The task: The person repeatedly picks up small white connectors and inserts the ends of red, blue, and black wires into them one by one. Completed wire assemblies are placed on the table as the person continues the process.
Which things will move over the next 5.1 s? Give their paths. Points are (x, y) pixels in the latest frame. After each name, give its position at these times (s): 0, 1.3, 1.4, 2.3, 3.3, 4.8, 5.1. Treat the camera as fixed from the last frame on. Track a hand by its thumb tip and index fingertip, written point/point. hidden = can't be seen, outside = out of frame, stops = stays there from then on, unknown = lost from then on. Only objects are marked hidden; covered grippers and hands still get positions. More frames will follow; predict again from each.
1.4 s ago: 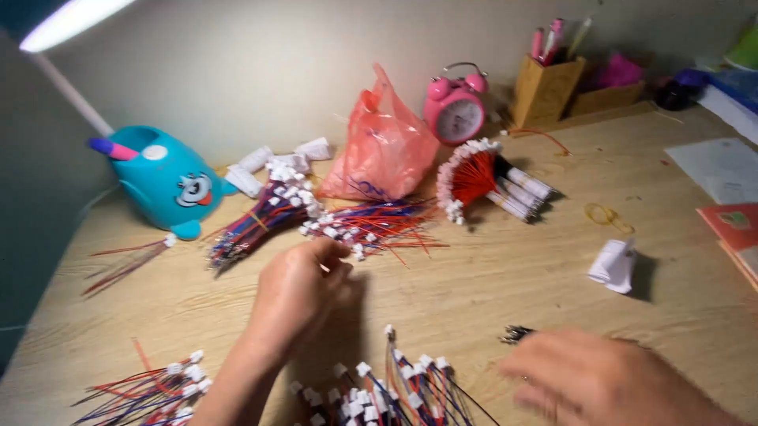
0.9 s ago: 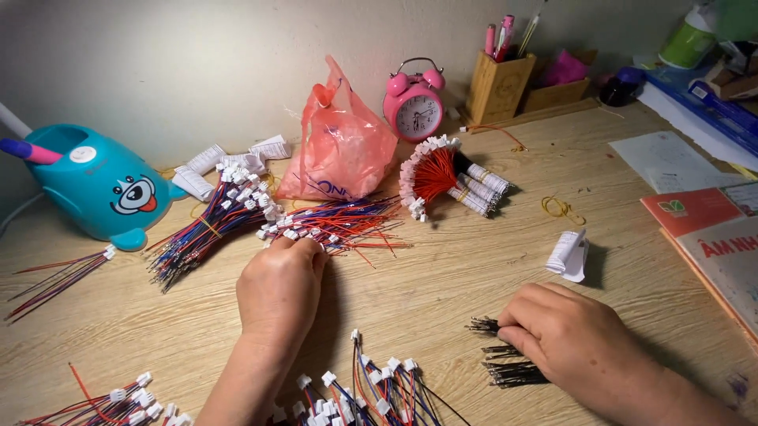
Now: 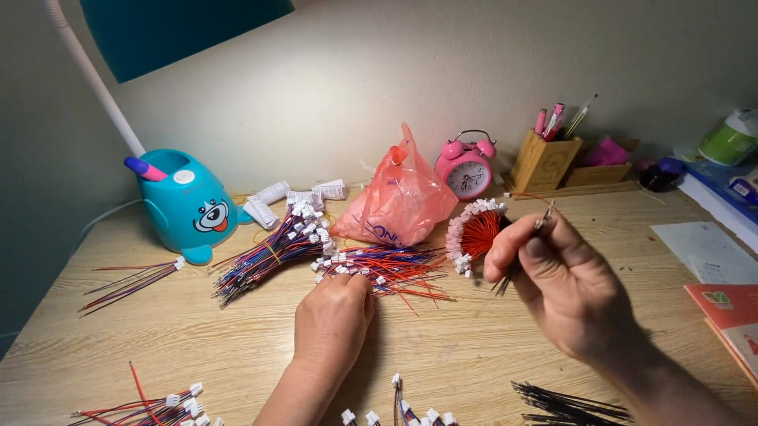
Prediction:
small bunch of black wires: (521, 253) (403, 268) (403, 269) (435, 263) (441, 268) stops
left hand: (365, 293)/(358, 303) (384, 267)/(385, 262) (383, 266)/(386, 265) (374, 273)/(375, 262) (392, 285)/(389, 270) (391, 288)/(385, 273) (390, 288)/(386, 276)
right hand: (528, 248)/(505, 256) (403, 279)/(410, 294) (401, 280)/(407, 296) (414, 271)/(419, 286) (423, 285)/(447, 295) (426, 283)/(441, 292) (431, 287)/(445, 293)

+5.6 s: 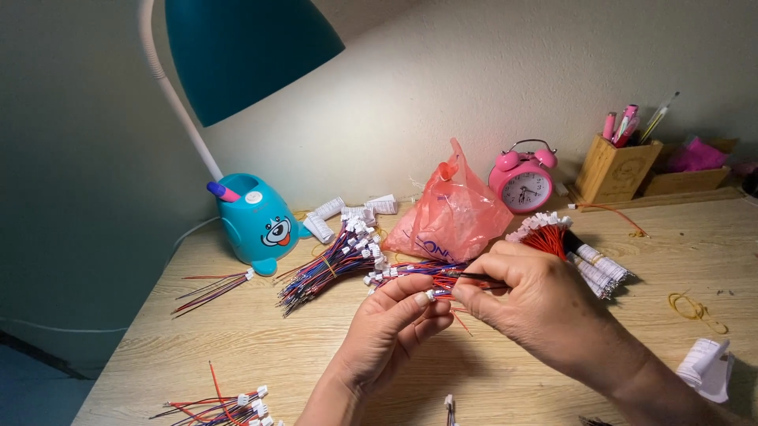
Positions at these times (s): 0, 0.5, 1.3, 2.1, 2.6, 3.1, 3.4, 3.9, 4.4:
small bunch of black wires: (480, 278) (467, 284) (471, 286) (468, 286) (546, 200) (489, 244) (485, 251) (479, 254) (465, 275)
white connector with red and blue wires: (435, 296) (433, 293) (437, 297) (439, 293) outside hidden hidden hidden hidden
white connector with red and blue wires: hidden hidden hidden hidden hidden hidden hidden (428, 278) (445, 287)
left hand: (426, 298)/(431, 284) (427, 296)/(422, 281) (432, 299)/(423, 285) (435, 297)/(425, 281) outside (403, 294)/(408, 277) (440, 311)/(421, 301) (431, 278)/(430, 281) (441, 283)/(442, 274)
right hand: (460, 289)/(463, 295) (449, 294)/(459, 303) (453, 297)/(464, 304) (447, 295)/(455, 304) (548, 214)/(532, 230) (495, 257)/(499, 265) (492, 262)/(489, 268) (488, 263)/(485, 275) (468, 284)/(470, 299)

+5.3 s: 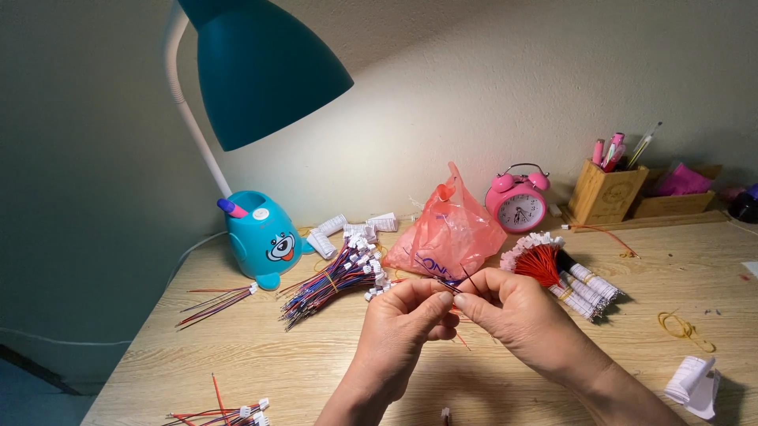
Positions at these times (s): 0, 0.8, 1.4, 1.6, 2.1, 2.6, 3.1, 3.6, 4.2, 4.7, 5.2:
small bunch of black wires: (457, 288) (481, 294) (486, 294) (487, 294) (486, 295) (487, 293) (488, 295) (479, 298) (484, 296) (499, 284) (488, 292)
left hand: (449, 295)/(451, 295) (438, 299)/(443, 288) (434, 300)/(440, 289) (437, 301)/(442, 291) (436, 302)/(440, 291) (435, 303)/(433, 287) (438, 305)/(437, 288) (439, 301)/(439, 289) (441, 301)/(442, 291) (433, 299)/(436, 286) (437, 303)/(443, 293)
right hand: (456, 298)/(454, 303) (474, 303)/(477, 311) (474, 302)/(480, 313) (476, 302)/(481, 311) (477, 307)/(480, 311) (480, 304)/(486, 312) (477, 310)/(482, 316) (473, 309)/(484, 313) (464, 306)/(467, 311) (480, 296)/(483, 311) (465, 308)/(472, 319)

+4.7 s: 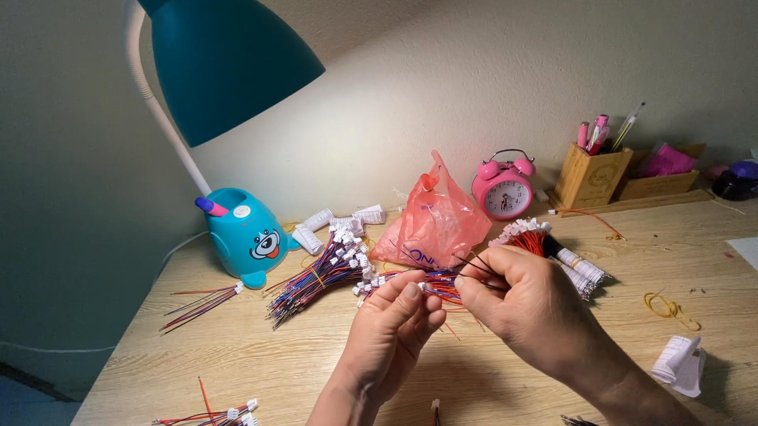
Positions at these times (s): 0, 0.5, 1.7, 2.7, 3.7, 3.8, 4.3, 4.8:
small bunch of black wires: (483, 271) (473, 279) hidden (477, 245) (454, 288) (450, 291) (450, 286) (465, 294)
white connector with red and blue wires: hidden hidden hidden (380, 314) (440, 298) (437, 303) (437, 302) (427, 299)
left hand: (418, 289)/(422, 276) (423, 293)/(429, 283) (407, 286)/(413, 282) (384, 326)/(372, 313) (432, 285)/(438, 291) (430, 285)/(433, 298) (428, 288)/(429, 302) (419, 301)/(424, 285)
right hand: (465, 284)/(468, 299) (450, 297)/(458, 308) (486, 246)/(463, 258) (485, 258)/(478, 256) (457, 294)/(452, 301) (455, 297)/(454, 306) (449, 291)/(448, 299) (449, 301)/(451, 308)

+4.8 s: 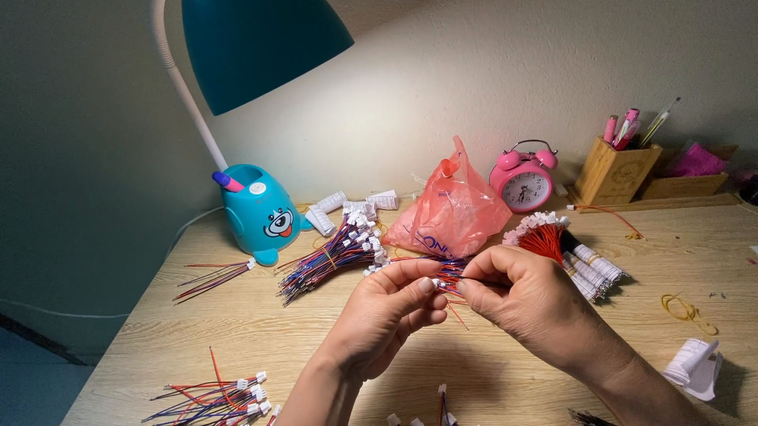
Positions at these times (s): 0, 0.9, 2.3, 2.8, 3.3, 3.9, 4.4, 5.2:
small bunch of black wires: (480, 282) (485, 287) (480, 237) (506, 225) (499, 235) (481, 243) (474, 252) (474, 268)
white connector with red and blue wires: (441, 284) (442, 289) (426, 279) outside hidden hidden hidden hidden
white connector with red and blue wires: hidden hidden hidden hidden hidden (391, 270) (402, 272) (437, 276)
left hand: (433, 285)/(438, 270) (435, 290)/(441, 275) (413, 276)/(421, 267) outside (377, 273)/(378, 270) (384, 279)/(386, 267) (404, 274)/(397, 272) (440, 287)/(438, 267)
right hand: (463, 287)/(464, 294) (459, 290)/(463, 299) (478, 254)/(473, 267) (505, 241)/(501, 231) (497, 247)/(495, 243) (488, 249)/(482, 249) (480, 257)/(473, 254) (469, 274)/(472, 281)

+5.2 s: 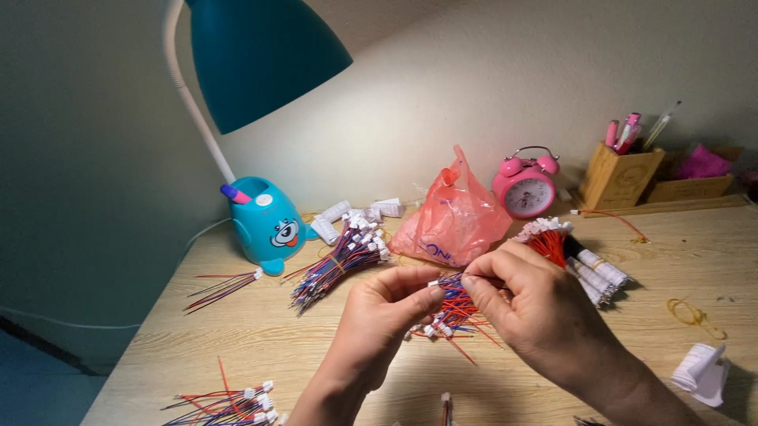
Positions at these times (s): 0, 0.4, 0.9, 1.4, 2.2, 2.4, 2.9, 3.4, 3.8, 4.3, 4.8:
small bunch of black wires: (474, 276) (461, 293) (465, 291) (475, 281) (468, 292) (467, 293) (465, 298) (469, 300) (467, 300) (493, 265) (523, 227)
white connector with red and blue wires: (438, 284) (443, 292) (445, 293) (442, 298) (438, 299) (439, 298) (441, 298) (443, 300) (448, 300) (406, 291) hidden
left hand: (441, 295)/(439, 276) (440, 296)/(444, 294) (438, 293)/(445, 299) (436, 301)/(441, 293) (431, 296)/(437, 291) (431, 297)/(438, 292) (433, 298)/(440, 292) (435, 297)/(443, 293) (441, 299)/(447, 293) (393, 285)/(400, 277) unknown
right hand: (469, 282)/(472, 289) (453, 296)/(456, 297) (455, 297)/(460, 297) (467, 286)/(471, 290) (458, 298)/(468, 302) (458, 298)/(467, 302) (460, 298)/(466, 302) (460, 301)/(464, 307) (455, 301)/(460, 308) (511, 242)/(489, 242) (517, 238)/(519, 236)

